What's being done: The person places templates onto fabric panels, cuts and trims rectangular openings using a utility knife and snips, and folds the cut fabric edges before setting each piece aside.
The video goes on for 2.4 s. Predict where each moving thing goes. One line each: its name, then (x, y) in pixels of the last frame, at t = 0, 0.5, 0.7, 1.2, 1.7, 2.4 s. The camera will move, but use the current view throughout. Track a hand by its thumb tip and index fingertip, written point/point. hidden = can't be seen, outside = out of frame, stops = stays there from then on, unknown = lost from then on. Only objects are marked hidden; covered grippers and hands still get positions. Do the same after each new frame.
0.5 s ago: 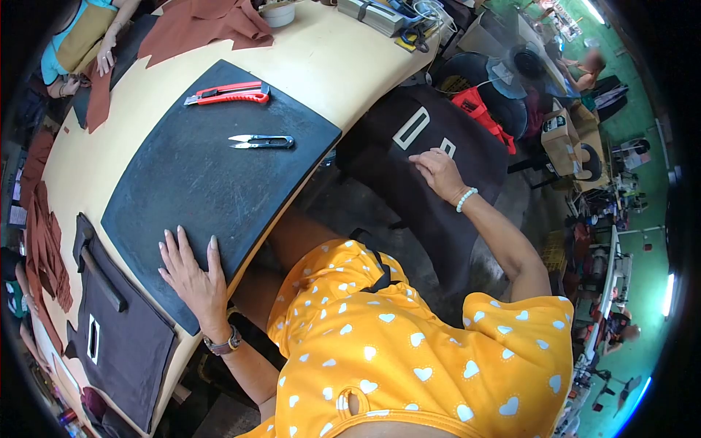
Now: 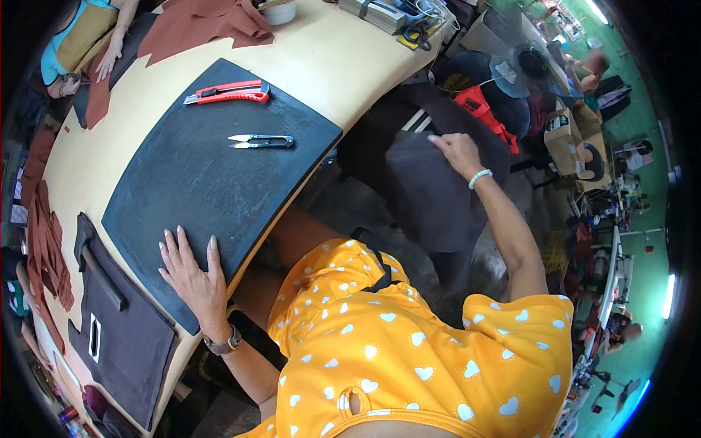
dark brown fabric panel with rectangular frame: (436, 192) (478, 140) (355, 168) (204, 303) (134, 299) (126, 264)
right hand: (435, 136)/(443, 144) (528, 86)/(514, 90) (365, 141)/(384, 148) (183, 334)/(199, 316) (275, 282)/(278, 270) (190, 240)/(177, 232)

